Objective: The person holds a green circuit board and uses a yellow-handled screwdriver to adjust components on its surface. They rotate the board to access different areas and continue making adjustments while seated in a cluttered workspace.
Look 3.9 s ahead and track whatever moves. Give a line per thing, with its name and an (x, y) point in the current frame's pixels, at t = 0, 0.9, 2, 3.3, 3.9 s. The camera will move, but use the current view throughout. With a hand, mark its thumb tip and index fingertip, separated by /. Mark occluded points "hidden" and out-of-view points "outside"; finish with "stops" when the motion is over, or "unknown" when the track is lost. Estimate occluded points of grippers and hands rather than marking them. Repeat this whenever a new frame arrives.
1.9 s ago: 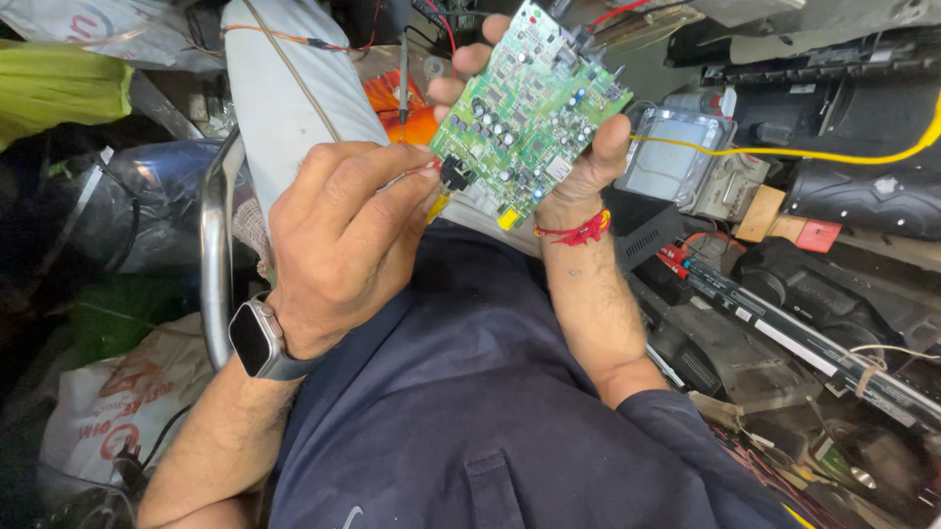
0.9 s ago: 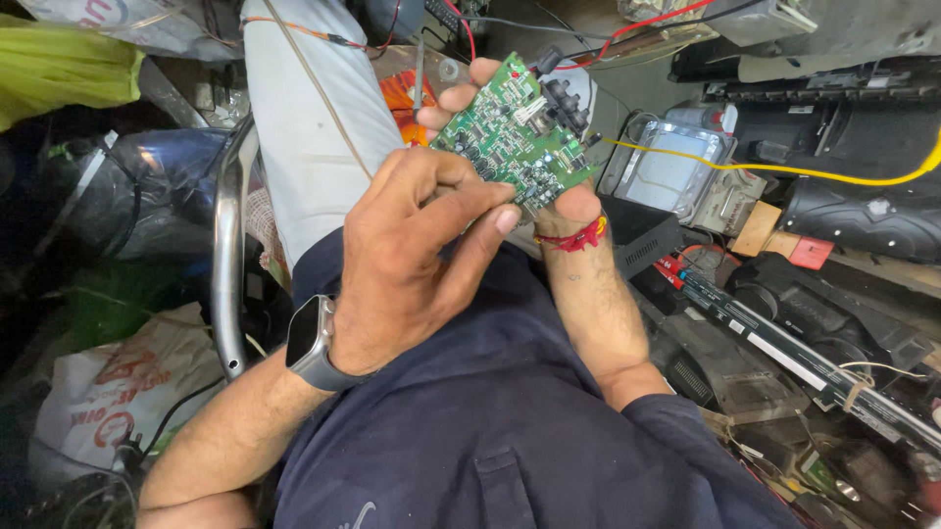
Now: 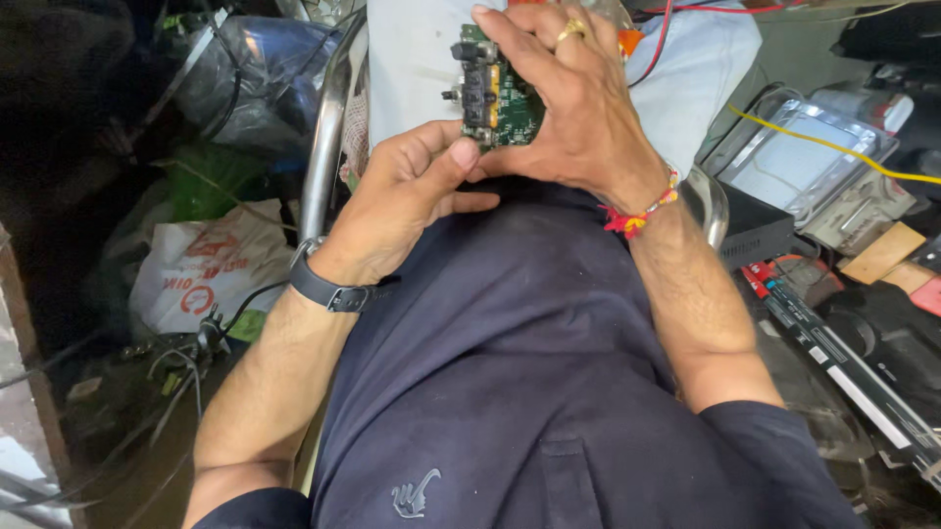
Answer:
green circuit board: (503, 91) (442, 119) (459, 104) (508, 90) (540, 140)
left hand: (468, 144)/(498, 135) (406, 122)/(454, 137) (452, 170)/(467, 157) (461, 184)/(473, 132) (529, 238)/(480, 138)
right hand: (470, 169)/(490, 18) (446, 188)/(422, 41) (477, 173)/(482, 63) (557, 87)/(554, 21) (570, 188)/(555, 46)

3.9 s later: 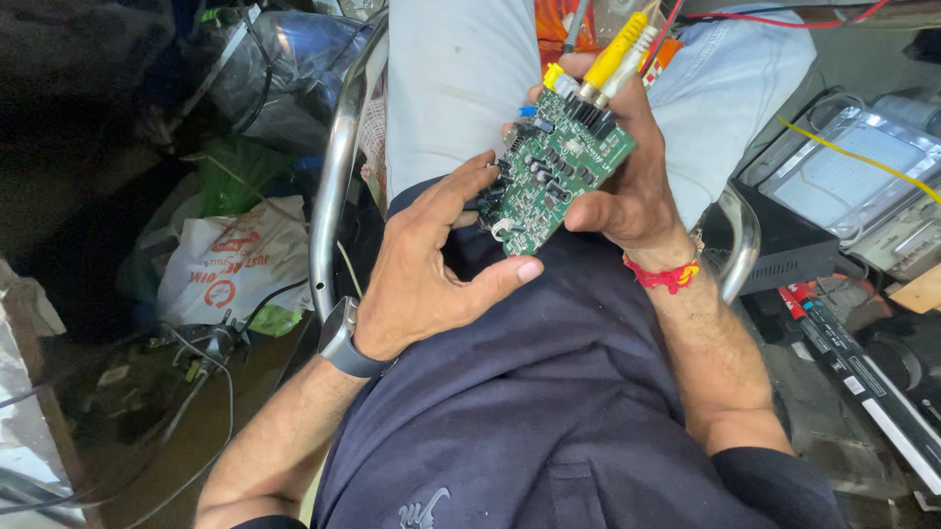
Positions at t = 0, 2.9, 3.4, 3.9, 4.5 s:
green circuit board: (553, 170) hidden (510, 90) (479, 109) (472, 113)
yellow-handled soldering iron: hidden outside hidden outside (698, 171)

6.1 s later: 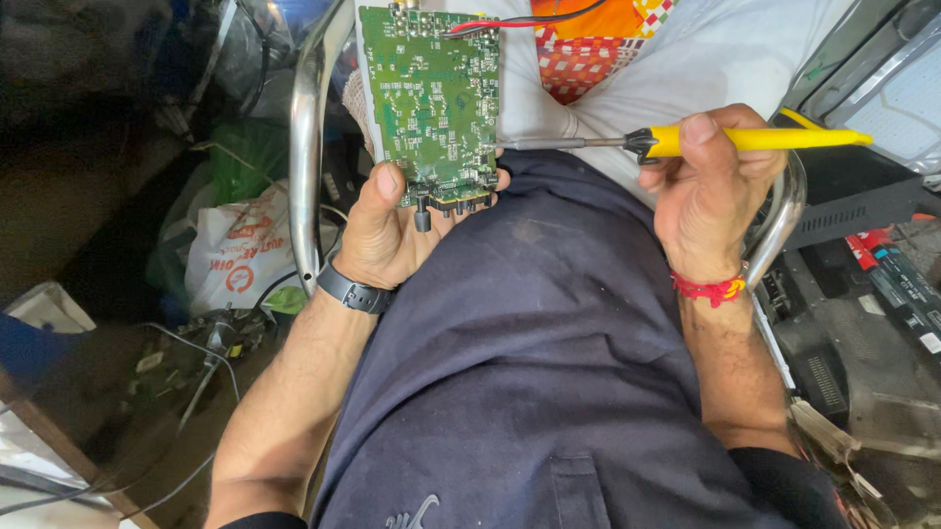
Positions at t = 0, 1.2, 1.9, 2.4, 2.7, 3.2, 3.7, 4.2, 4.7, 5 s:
green circuit board: (434, 106) (430, 110) (446, 116) (442, 140) (453, 122) (449, 131) (442, 167) (431, 150) (526, 128) (529, 140)
yellow-handled soldering iron: (673, 141) (673, 142) (677, 141) (668, 161) (685, 145) (733, 145) (740, 163) (775, 168) outside (884, 190)
left hand: (382, 174)/(471, 131) (388, 194)/(470, 137) (413, 212)/(481, 148) (419, 241)/(482, 174) (428, 224)/(489, 154) (431, 244)/(492, 165) (455, 280)/(494, 162) (455, 285)/(478, 165) (527, 222)/(423, 113) (523, 233)/(412, 109)
right hand: (705, 123)/(692, 142) (708, 125)/(692, 143) (711, 120)/(695, 142) (698, 140)/(689, 165) (720, 122)/(709, 144) (787, 126)/(750, 154) (793, 153)/(752, 173) (828, 179)/(777, 169) outside (663, 174)/(911, 200)

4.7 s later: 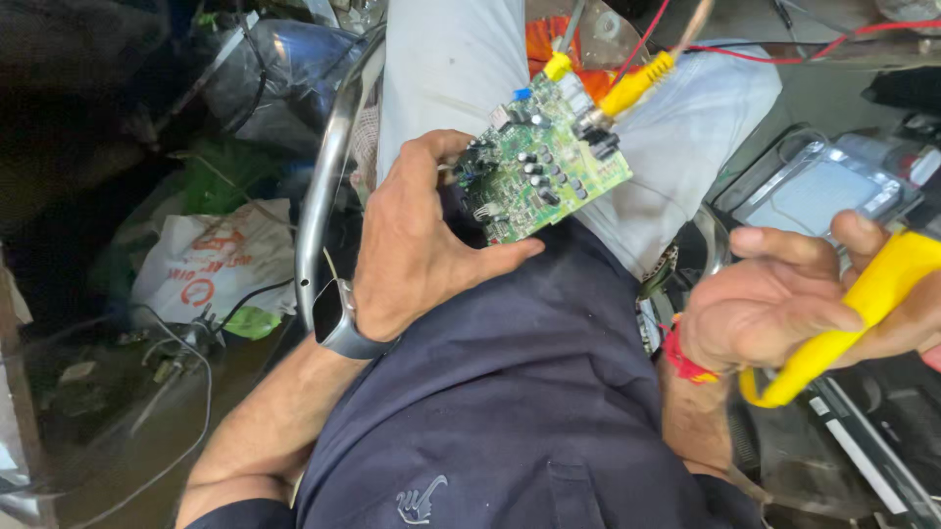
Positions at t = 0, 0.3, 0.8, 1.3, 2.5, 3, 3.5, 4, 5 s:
green circuit board: (541, 165) (546, 173) (540, 193) (521, 213) (399, 276) (425, 276) (434, 401) (435, 350) (760, 247)
yellow-handled soldering iron: (890, 279) (808, 233) (781, 245) (755, 292) (731, 260) (691, 229) (729, 299) (793, 358) (886, 126)
left hand: (530, 245)/(456, 141) (524, 255)/(457, 132) (469, 202)/(456, 172) (467, 194)/(464, 189) (440, 230)/(441, 221) (473, 231)/(480, 240) (472, 369)/(474, 353) (472, 311)/(477, 306) (607, 247)/(607, 221)
right hand: (853, 321)/(929, 267) (643, 216)/(828, 237) (617, 236)/(797, 258) (656, 336)/(802, 266) (745, 281)/(681, 270) (740, 225)/(670, 252) (756, 282)/(726, 314) (792, 409)/(741, 334) (873, 372)/(921, 132)

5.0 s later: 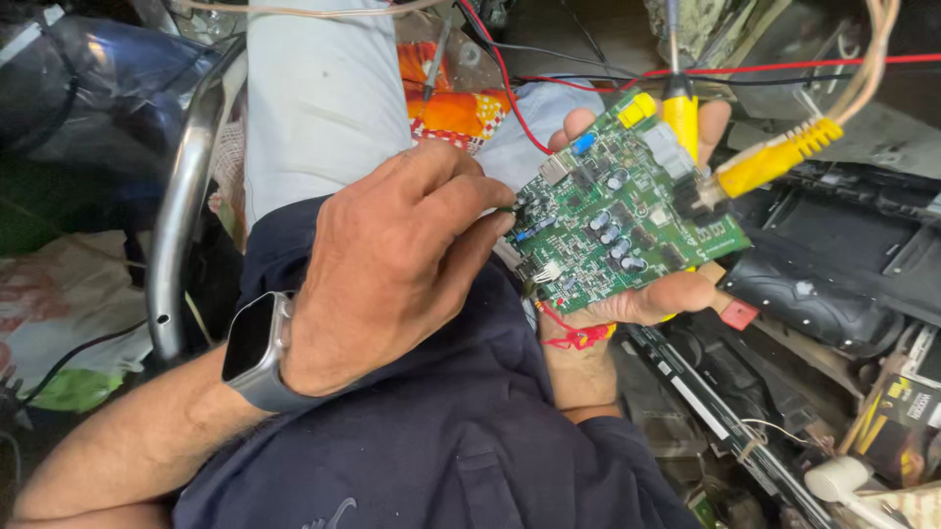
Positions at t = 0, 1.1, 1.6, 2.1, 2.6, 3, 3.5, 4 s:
green circuit board: (617, 213) (535, 257) (402, 301) (330, 316) (322, 319) (331, 318) stops
yellow-handled soldering iron: (681, 121) (656, 199) (531, 246) (655, 302) (592, 318) (564, 305) (555, 303) (553, 303)
left hand: (504, 224)/(502, 198) (481, 225)/(484, 219) (416, 248)/(416, 230) (373, 275)/(372, 239) (365, 272)/(358, 246) (365, 277)/(366, 249) stops
right hand: (701, 298)/(700, 128) (504, 341)/(724, 190) (398, 405)/(559, 240) (609, 336)/(651, 263) (616, 347)/(593, 305) (578, 308)/(556, 298) (561, 309)/(550, 295) (558, 308)/(539, 292)

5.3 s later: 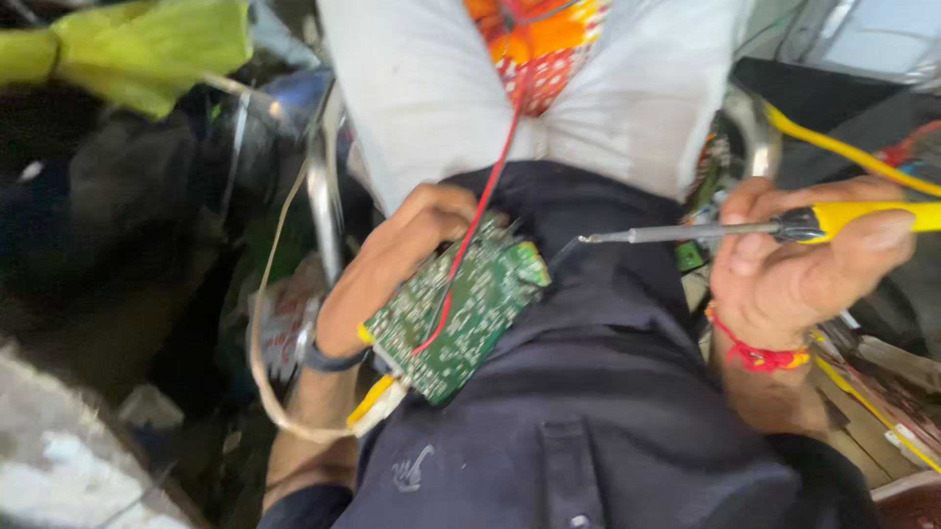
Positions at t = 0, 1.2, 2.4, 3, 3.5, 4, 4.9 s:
green circuit board: (453, 312) (467, 240) (611, 277) (620, 252) (601, 189) (486, 84) (414, 93)
yellow-handled soldering iron: (841, 220) (871, 355) (834, 187) (877, 159) (875, 81) (840, 222) hidden
left hand: (455, 278)/(467, 237) (476, 217)/(499, 194) unknown
right hand: (885, 232)/(815, 210) (802, 305)/(922, 277) (599, 253)/(893, 101) (608, 242)/outside (636, 188)/outside (748, 201)/(923, 164) unknown

